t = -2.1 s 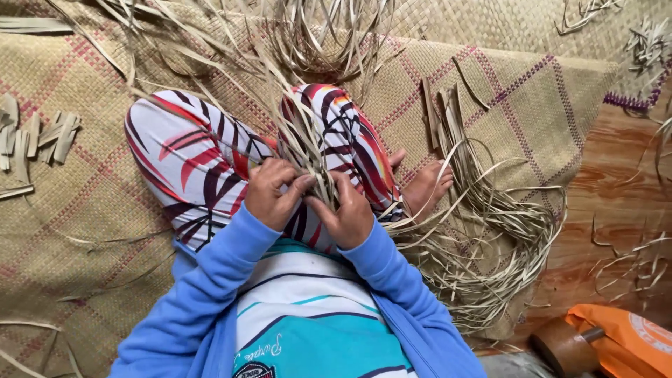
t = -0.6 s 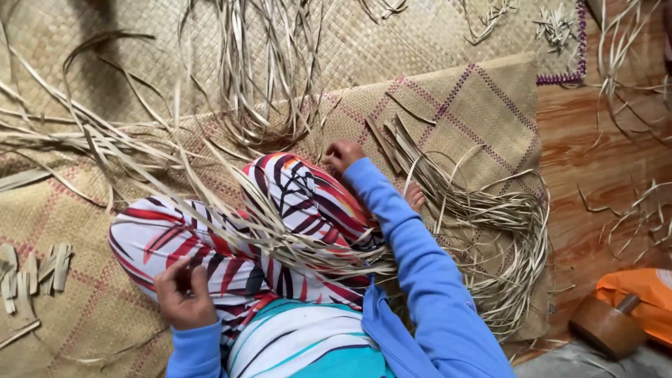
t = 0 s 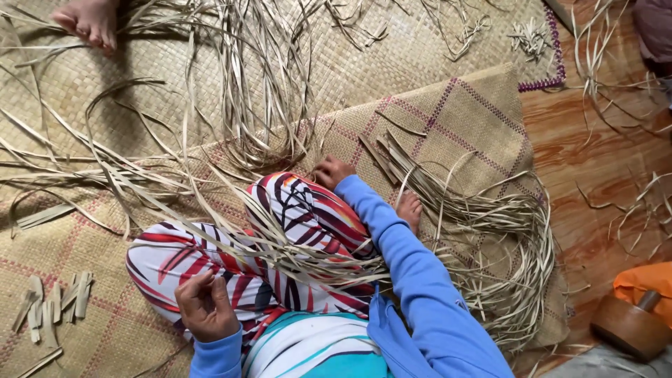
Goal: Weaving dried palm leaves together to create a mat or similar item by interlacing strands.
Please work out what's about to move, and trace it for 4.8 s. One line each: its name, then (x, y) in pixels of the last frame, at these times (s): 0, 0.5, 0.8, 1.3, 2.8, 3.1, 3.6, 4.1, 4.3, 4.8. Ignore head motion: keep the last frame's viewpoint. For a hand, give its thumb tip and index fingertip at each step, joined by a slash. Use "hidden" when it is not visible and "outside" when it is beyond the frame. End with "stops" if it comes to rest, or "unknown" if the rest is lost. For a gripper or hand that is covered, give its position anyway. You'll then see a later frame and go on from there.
single long dried palm strip: hidden hidden hidden hidden hidden (302, 128) (278, 184) (261, 182) (216, 177) (284, 156)
left hand: (220, 279)/(209, 275) (225, 269)/(220, 263) (228, 270)/(222, 262) (235, 274)/(230, 267) (241, 282)/(241, 278) (230, 279)/(231, 277) (277, 182)/(270, 180) (182, 250)/(183, 248) outside (241, 235)/(241, 232)
right hand: (313, 169)/(316, 165) (323, 137)/(329, 129) (345, 125)/(346, 114) (318, 171)/(308, 169) (307, 162)/(298, 154) (291, 156)/(297, 151) (283, 190)/(279, 188) (341, 128)/(340, 126) (396, 93)/(396, 89) (355, 145)/(363, 127)

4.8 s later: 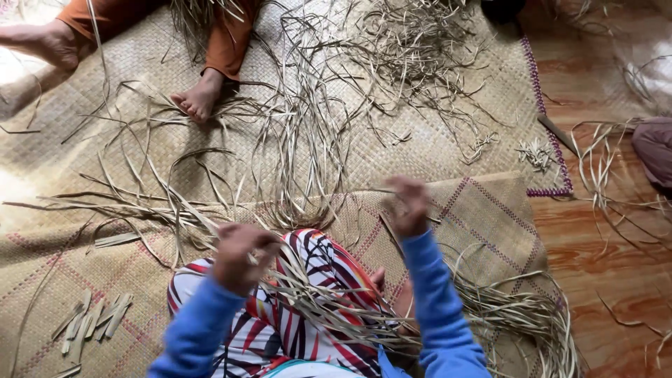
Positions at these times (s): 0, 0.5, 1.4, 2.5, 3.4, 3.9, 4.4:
partly woven bunch of palm strips: (302, 294) (302, 294) (302, 294) (314, 277) (307, 281) (299, 283) (306, 273)
single long dried palm strip: (326, 193) (261, 252) (187, 319) (197, 245) (313, 278) (296, 288) (307, 276)
left hand: (280, 244)/(282, 240) (300, 232)/(297, 237) outside (320, 288)/(319, 285) unknown
right hand: (378, 197)/(386, 186) (338, 256)/(337, 252) (388, 221)/(397, 225) (316, 289)/(317, 280) (346, 258)/(352, 255) (304, 286)/(306, 283) (312, 270)/(314, 269)

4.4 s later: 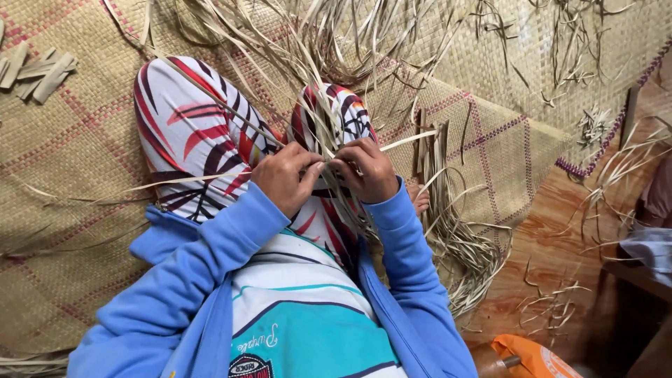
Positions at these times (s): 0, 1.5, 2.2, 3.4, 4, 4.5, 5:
single long dried palm strip: (323, 161) (342, 159) (321, 166) (325, 166) hidden hidden hidden
left hand: (319, 164)/(319, 159) (307, 165)/(301, 170) (318, 170)/(318, 168) (320, 170)/(322, 165) (321, 170)/(320, 170) (322, 164)/(321, 166) (320, 168)/(328, 164)
right hand: (335, 159)/(337, 159) (542, 123)/(548, 129) (331, 164)/(332, 160) (335, 162)/(337, 157) (332, 185)/(330, 179) (343, 209)/(346, 207) (409, 187)/(369, 130)

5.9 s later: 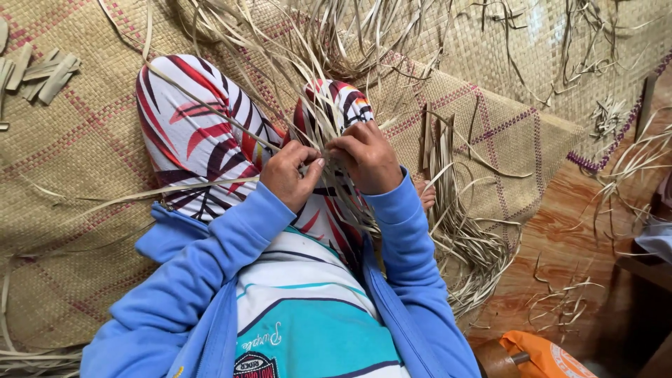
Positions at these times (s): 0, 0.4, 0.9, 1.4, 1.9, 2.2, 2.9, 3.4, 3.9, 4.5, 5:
partly woven bunch of palm strips: (327, 156) (324, 164) (331, 165) (329, 167) (325, 166) (329, 169) (325, 167) (326, 168) (323, 170) (331, 174) (326, 178)
left hand: (320, 159)/(318, 158) (319, 163)/(322, 159) (321, 161)/(325, 160) (318, 166)/(321, 163) (318, 167)/(319, 166) (317, 166)/(315, 165) (316, 165)/(315, 163) (317, 167)/(315, 167) (319, 167)/(316, 164) (325, 167)/(317, 170) (316, 172)/(304, 176)
right hand: (329, 147)/(332, 143) (330, 174)/(327, 167) (336, 187)/(337, 185) (329, 178)/(333, 179) (324, 157)/(330, 162) (345, 177)/(345, 160) (319, 148)/(320, 146) (329, 176)/(330, 169) (331, 180)/(330, 178) (335, 181)/(341, 178) (327, 186)/(338, 182)

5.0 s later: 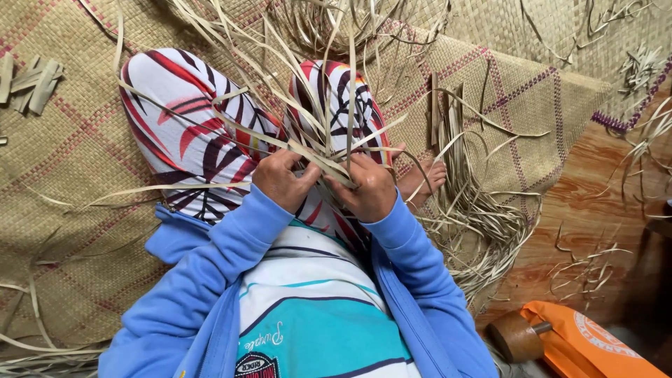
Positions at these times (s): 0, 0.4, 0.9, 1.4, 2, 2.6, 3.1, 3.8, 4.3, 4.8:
partly woven bunch of palm strips: (323, 168) (322, 159) (329, 155) (324, 160) (318, 164) (317, 163) (310, 161) (306, 162) (301, 162) (326, 167)
left hand: (313, 162)/(302, 167) (318, 158)/(312, 161) (318, 157)/(314, 156) (315, 155)/(312, 158) (310, 157)/(306, 161) (307, 159)/(299, 154) (159, 39)/(164, 50) (299, 172)/(296, 164) (289, 169)/(286, 163) (309, 166)/(301, 158)
right hand: (324, 177)/(336, 171) (322, 165)/(327, 154) (438, 133)/(413, 120) (325, 164)/(333, 168) (330, 207)/(338, 205) (331, 214)/(340, 207) (316, 183)/(314, 181) (320, 208)/(327, 192) (389, 230)/(391, 219) (335, 194)/(341, 194)

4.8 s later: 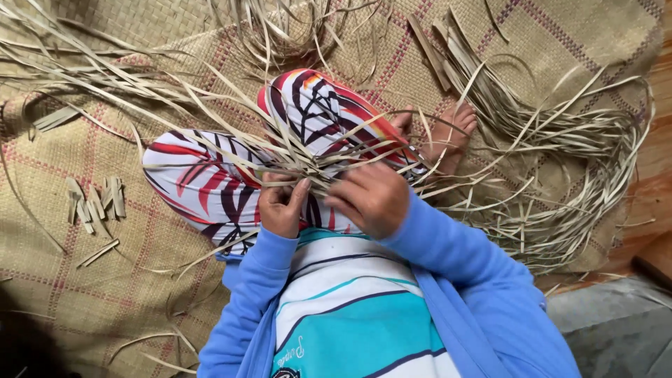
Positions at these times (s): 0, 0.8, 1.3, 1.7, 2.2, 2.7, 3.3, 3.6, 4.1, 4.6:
partly woven bunch of palm strips: (315, 176) (303, 174) (301, 176) (303, 178) (305, 179) (305, 177) (300, 181) (301, 181) (299, 178) (304, 181)
left hand: (306, 180)/(297, 176) (304, 181)/(299, 175) (302, 181)/(302, 183) (292, 178)/(301, 185) (293, 180)/(301, 187) (296, 180)/(302, 185) (303, 186)/(294, 183) (305, 185)/(296, 180) (303, 183)/(292, 176) (295, 183)/(291, 183)
right hand: (323, 203)/(335, 196) (308, 174)/(302, 169) (307, 188)/(299, 180) (317, 191)/(307, 183) (315, 174)/(310, 174) (312, 169)/(309, 168) (283, 179)/(287, 170) (275, 156)/(293, 150) (288, 159)/(290, 152) (307, 182)/(309, 180)

